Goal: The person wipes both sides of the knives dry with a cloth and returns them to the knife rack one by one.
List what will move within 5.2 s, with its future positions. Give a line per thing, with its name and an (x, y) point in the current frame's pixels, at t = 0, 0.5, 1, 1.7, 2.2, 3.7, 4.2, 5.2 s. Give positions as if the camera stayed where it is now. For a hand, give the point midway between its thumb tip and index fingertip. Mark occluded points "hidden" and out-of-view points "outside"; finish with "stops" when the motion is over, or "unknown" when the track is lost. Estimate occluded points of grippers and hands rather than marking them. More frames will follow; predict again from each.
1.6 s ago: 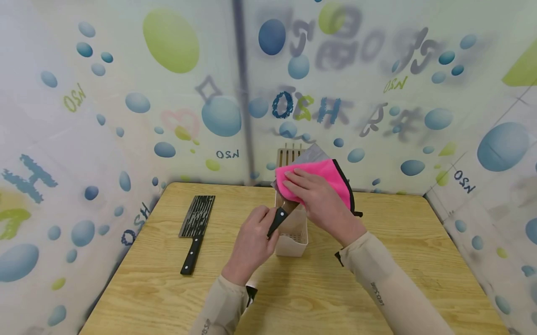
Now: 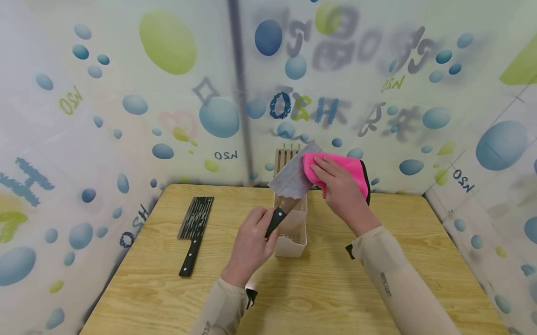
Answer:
silver cleaver with black handle: (290, 187) (290, 186) (288, 185) (281, 183) (279, 181) (289, 184) (289, 185) (289, 190)
pink cloth with black trim: (342, 171) (342, 172) (331, 180) (323, 189) (320, 191) (331, 181) (336, 172) (344, 167)
right hand: (314, 172) (313, 172) (300, 181) (290, 193) (286, 198) (301, 184) (308, 174) (315, 165)

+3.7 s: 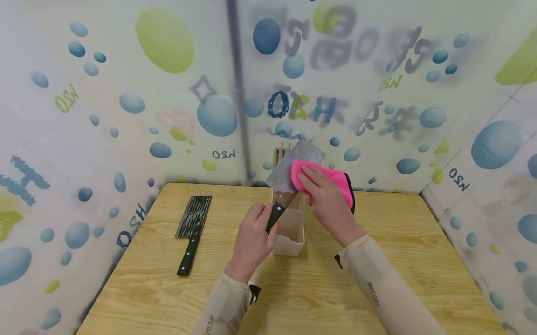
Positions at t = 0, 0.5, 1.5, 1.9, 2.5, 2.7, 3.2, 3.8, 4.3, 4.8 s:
silver cleaver with black handle: (287, 183) (287, 184) (287, 189) (289, 188) (288, 189) (287, 190) (286, 195) (283, 201) (276, 190) (283, 185)
pink cloth with black trim: (329, 180) (334, 171) (342, 166) (342, 163) (333, 166) (329, 167) (321, 172) (313, 175) (319, 177) (325, 172)
right hand: (299, 183) (306, 173) (313, 164) (314, 160) (302, 168) (298, 171) (288, 178) (281, 187) (287, 187) (297, 177)

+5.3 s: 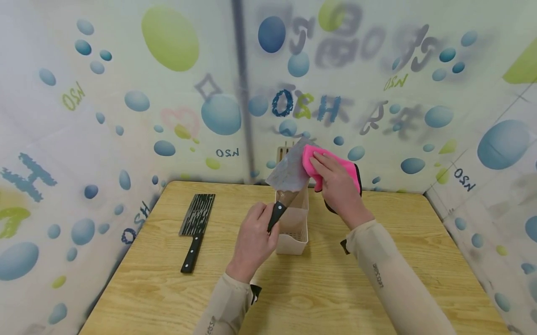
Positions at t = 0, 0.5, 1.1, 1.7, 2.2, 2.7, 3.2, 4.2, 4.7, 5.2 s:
silver cleaver with black handle: (289, 182) (288, 181) (288, 181) (286, 179) (282, 179) (279, 185) (273, 196) (282, 180) (288, 179) (292, 175)
pink cloth with black trim: (335, 164) (321, 164) (317, 168) (309, 171) (306, 173) (307, 172) (300, 175) (295, 172) (303, 167) (311, 159)
right hand: (312, 166) (317, 159) (311, 162) (301, 167) (292, 172) (284, 178) (278, 186) (289, 171) (299, 159) (309, 148)

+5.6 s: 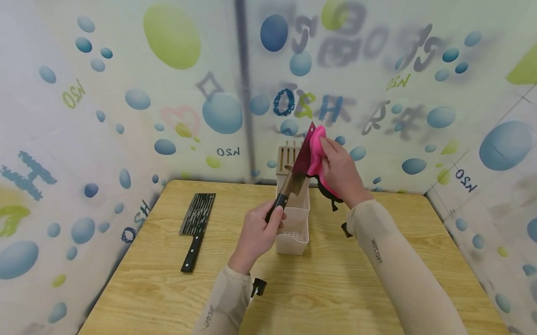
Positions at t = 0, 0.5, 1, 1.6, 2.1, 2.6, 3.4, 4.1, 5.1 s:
silver cleaver with black handle: (294, 174) (292, 171) (285, 168) (281, 167) (283, 161) (287, 164) (297, 155) (292, 163) (287, 184)
pink cloth with black trim: (317, 156) (310, 169) (302, 179) (311, 180) (311, 184) (314, 186) (320, 181) (312, 187) (330, 164)
left hand: (280, 213) (278, 207) (275, 205) (272, 203) (271, 200) (272, 204) (276, 208) stops
right hand: (315, 145) (307, 157) (295, 170) (286, 181) (278, 194) (279, 195) (285, 183) (274, 199) (296, 170)

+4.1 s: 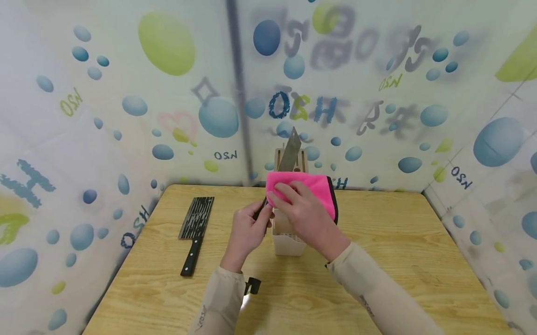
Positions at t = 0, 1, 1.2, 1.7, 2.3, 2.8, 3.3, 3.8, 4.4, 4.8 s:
silver cleaver with black handle: (287, 164) (282, 185) (285, 182) (286, 179) (286, 177) (284, 179) (281, 175) (276, 170) (273, 164) (272, 161)
pink cloth with black trim: (307, 187) (321, 165) (325, 160) (340, 160) (340, 167) (331, 181) (346, 194) (348, 213) (345, 226) (343, 226)
left hand: (268, 211) (272, 210) (272, 209) (271, 209) (271, 207) (269, 205) (264, 203) (253, 200) (248, 190) (246, 183)
right hand: (270, 200) (291, 171) (296, 166) (311, 161) (303, 171) (306, 177) (326, 184) (333, 199) (333, 209) (332, 210)

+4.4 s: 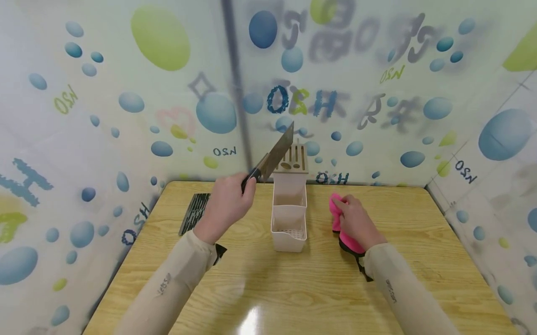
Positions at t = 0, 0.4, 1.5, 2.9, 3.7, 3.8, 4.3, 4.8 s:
silver cleaver with black handle: (270, 161) (268, 158) (260, 144) (265, 142) (268, 143) (269, 143) (271, 147) (271, 147)
pink cloth with black trim: (342, 224) (340, 225) (360, 219) stops
left hand: (245, 187) (242, 181) (230, 157) (235, 126) (246, 121) (247, 121) (249, 124) (245, 119)
right hand: (333, 206) (332, 206) (311, 193) (295, 205) stops

